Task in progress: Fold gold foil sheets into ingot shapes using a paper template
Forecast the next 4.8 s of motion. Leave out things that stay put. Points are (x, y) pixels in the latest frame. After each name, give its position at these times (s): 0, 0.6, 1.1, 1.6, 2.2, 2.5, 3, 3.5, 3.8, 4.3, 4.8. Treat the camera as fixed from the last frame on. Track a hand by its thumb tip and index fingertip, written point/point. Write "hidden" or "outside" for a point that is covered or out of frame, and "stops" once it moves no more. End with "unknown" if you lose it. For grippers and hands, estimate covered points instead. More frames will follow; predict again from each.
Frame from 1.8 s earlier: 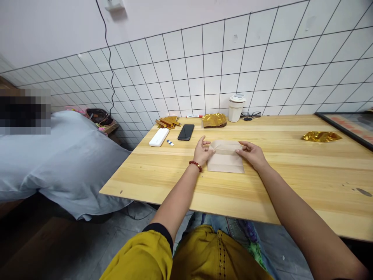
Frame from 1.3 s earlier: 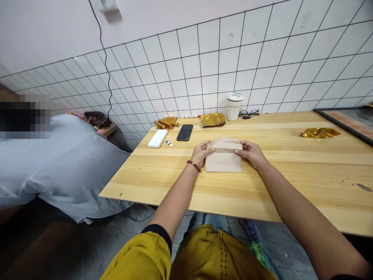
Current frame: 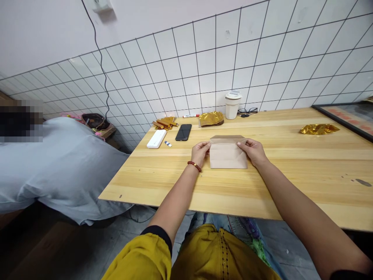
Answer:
left hand: (213, 143)/(209, 144) (217, 148)/(212, 141) (228, 159)/(229, 159) (222, 154)/(222, 153) (225, 161)/(222, 153) (221, 159)/(223, 149) (220, 159)/(223, 151) (220, 159)/(225, 156) (220, 159)/(224, 157) (220, 159)/(224, 157) (224, 162)/(229, 157)
right hand: (237, 143)/(240, 144) (239, 141)/(242, 150) (245, 139)/(244, 150) (236, 148)/(237, 151) (234, 150)/(238, 144) (235, 148)/(238, 136) (241, 147)/(245, 140) (227, 154)/(229, 146) (245, 144)/(250, 137) (226, 154)/(226, 147) (243, 146)/(245, 142)

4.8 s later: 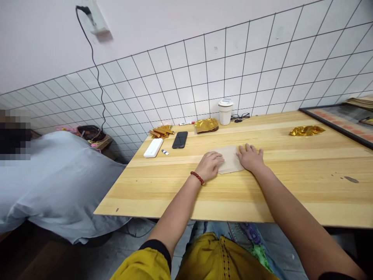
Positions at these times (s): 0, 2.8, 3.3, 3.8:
right hand: (238, 151)/(240, 146) (218, 166)/(219, 154) stops

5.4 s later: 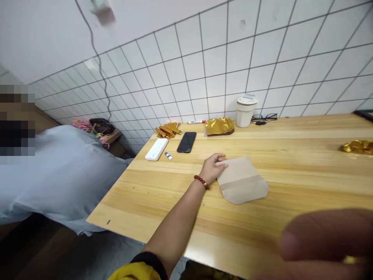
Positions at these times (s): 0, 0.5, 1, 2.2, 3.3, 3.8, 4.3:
gold foil sheet with tan paper backing: (242, 180) (241, 182) (236, 171) (231, 140) (231, 150) (231, 151) (230, 137)
left hand: (226, 166)/(225, 158) (227, 167)/(225, 157) (222, 159)/(216, 150) (225, 140)/(222, 138) (221, 136)/(221, 143) (218, 135)/(219, 145) (222, 137)/(221, 143)

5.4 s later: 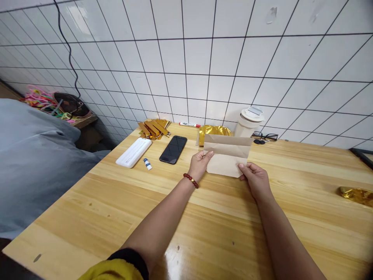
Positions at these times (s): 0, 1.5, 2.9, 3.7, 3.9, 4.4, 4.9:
gold foil sheet with tan paper backing: (227, 156) (235, 145) (224, 171) (225, 183) (224, 180) (226, 174) (226, 159)
left hand: (215, 152)/(215, 154) (246, 167)/(238, 161) (214, 161)/(214, 163) (215, 162)/(213, 166) (212, 157)/(211, 164) (211, 158)/(210, 163) (215, 159)/(211, 165)

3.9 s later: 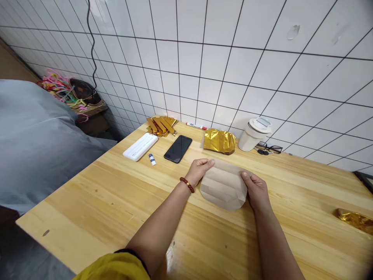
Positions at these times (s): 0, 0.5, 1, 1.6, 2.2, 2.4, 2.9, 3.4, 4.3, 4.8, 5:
gold foil sheet with tan paper backing: (224, 185) (228, 180) (229, 165) (234, 164) (232, 159) (232, 159) (229, 172) (231, 167) (227, 177) (228, 183) (228, 185)
left hand: (216, 161)/(214, 168) (215, 162)/(213, 167) (218, 164)/(213, 169) (221, 171)/(220, 167) (223, 172)/(220, 167) (223, 171)/(220, 164) (221, 170)/(220, 166) (218, 165)/(219, 163) (217, 163)/(214, 167) (221, 170)/(218, 172) (221, 169)/(214, 173)
right hand: (242, 173)/(237, 173) (243, 173)/(239, 171) (244, 173)/(242, 172) (247, 171)/(245, 171) (244, 173)/(243, 171) (240, 173)/(241, 171) (244, 173)/(240, 172) (242, 176)/(240, 174) (245, 176)/(242, 182) (242, 176)/(240, 174) (242, 175)/(241, 174)

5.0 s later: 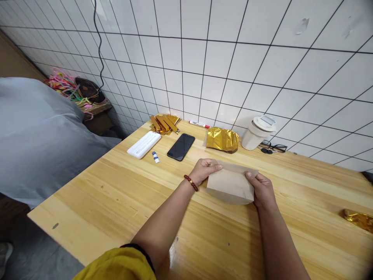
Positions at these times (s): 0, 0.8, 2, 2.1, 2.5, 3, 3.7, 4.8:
gold foil sheet with tan paper backing: (231, 183) (235, 174) (233, 163) (234, 162) (234, 162) (230, 165) (231, 165) (226, 169)
left hand: (224, 167)/(217, 171) (226, 169)/(225, 170) (221, 161)/(221, 163) (220, 160)/(221, 165) (222, 168)/(227, 169) (222, 163)/(224, 165) (221, 163)/(220, 162) (226, 169)/(225, 167)
right hand: (246, 173)/(244, 173) (249, 171)/(248, 171) (246, 174)/(249, 165) (249, 172)/(250, 169) (243, 172)/(246, 168) (243, 175)/(242, 166) (241, 176)/(241, 165) (235, 179)/(234, 171)

